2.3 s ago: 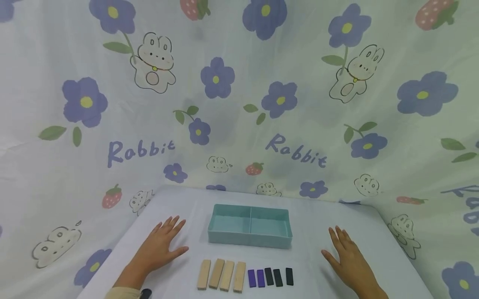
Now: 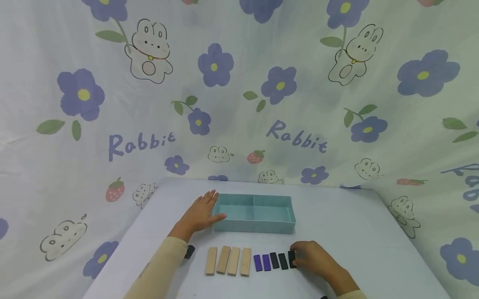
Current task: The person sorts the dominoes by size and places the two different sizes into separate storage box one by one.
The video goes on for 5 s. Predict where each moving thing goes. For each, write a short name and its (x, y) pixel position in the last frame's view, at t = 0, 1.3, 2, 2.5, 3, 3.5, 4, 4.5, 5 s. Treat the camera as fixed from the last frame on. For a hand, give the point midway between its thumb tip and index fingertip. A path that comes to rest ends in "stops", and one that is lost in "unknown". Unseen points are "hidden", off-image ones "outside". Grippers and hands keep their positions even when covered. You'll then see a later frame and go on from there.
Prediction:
small black domino: (292, 259) (265, 204) (259, 208) stops
right hand: (284, 260) (258, 204) (254, 208) (253, 211) (251, 213) (252, 211) (257, 208) (262, 210) (273, 234)

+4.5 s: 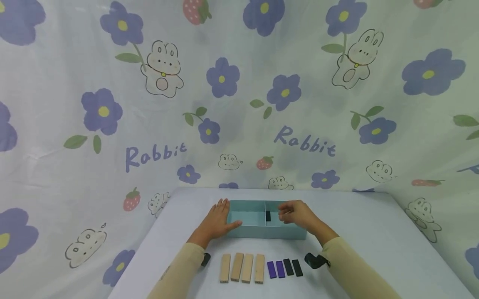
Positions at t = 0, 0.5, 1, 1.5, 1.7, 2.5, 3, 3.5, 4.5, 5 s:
small black domino: (297, 267) (297, 267) (297, 267) (297, 267) (298, 266) (299, 258) (291, 241) (284, 228) (278, 214) (276, 217)
right hand: (272, 215) (285, 238) (290, 257) (289, 264) (290, 266) (291, 257) (284, 239) (277, 226) (271, 214) (270, 217)

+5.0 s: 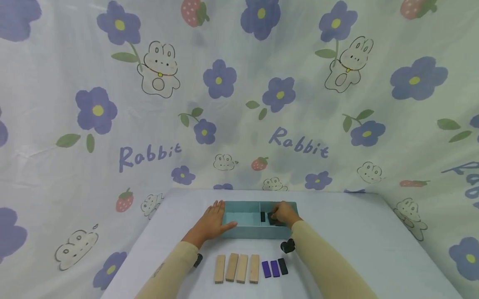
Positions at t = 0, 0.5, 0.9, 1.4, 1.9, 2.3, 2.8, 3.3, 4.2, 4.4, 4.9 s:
right hand: (265, 218) (264, 218) (263, 219) (264, 222) (263, 222) (264, 220) (270, 215) (277, 218) (283, 243) (280, 252) (277, 262)

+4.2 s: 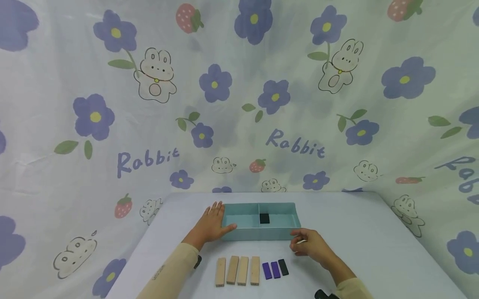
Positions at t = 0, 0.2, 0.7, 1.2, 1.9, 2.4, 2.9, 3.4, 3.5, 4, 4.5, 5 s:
small black domino: (283, 267) (283, 267) (283, 267) (283, 266) (283, 265) (283, 266) (278, 255) (277, 238) (278, 235) (277, 222) (274, 215) (274, 215)
right hand: (282, 243) (280, 253) (277, 263) (276, 266) (276, 269) (275, 267) (270, 254) (270, 237) (270, 234) (270, 222) (268, 216) (267, 214)

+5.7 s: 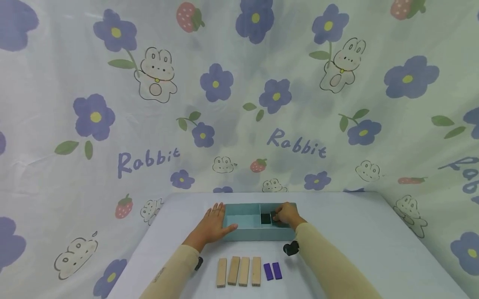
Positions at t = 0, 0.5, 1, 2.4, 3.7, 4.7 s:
right hand: (268, 218) (268, 221) (267, 221) (269, 222) (273, 226) (270, 265)

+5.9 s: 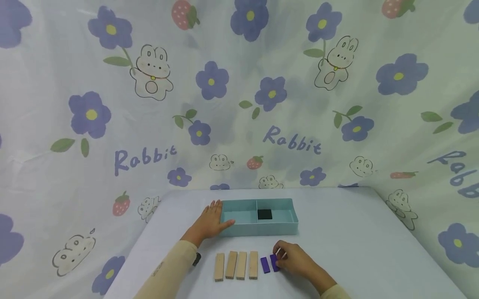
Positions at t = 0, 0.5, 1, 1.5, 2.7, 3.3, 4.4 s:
small purple domino: (275, 262) (278, 238) (277, 220) (277, 211) (273, 211) stops
right hand: (268, 261) (271, 237) (271, 219) (271, 211) (268, 210) (272, 210) (272, 211)

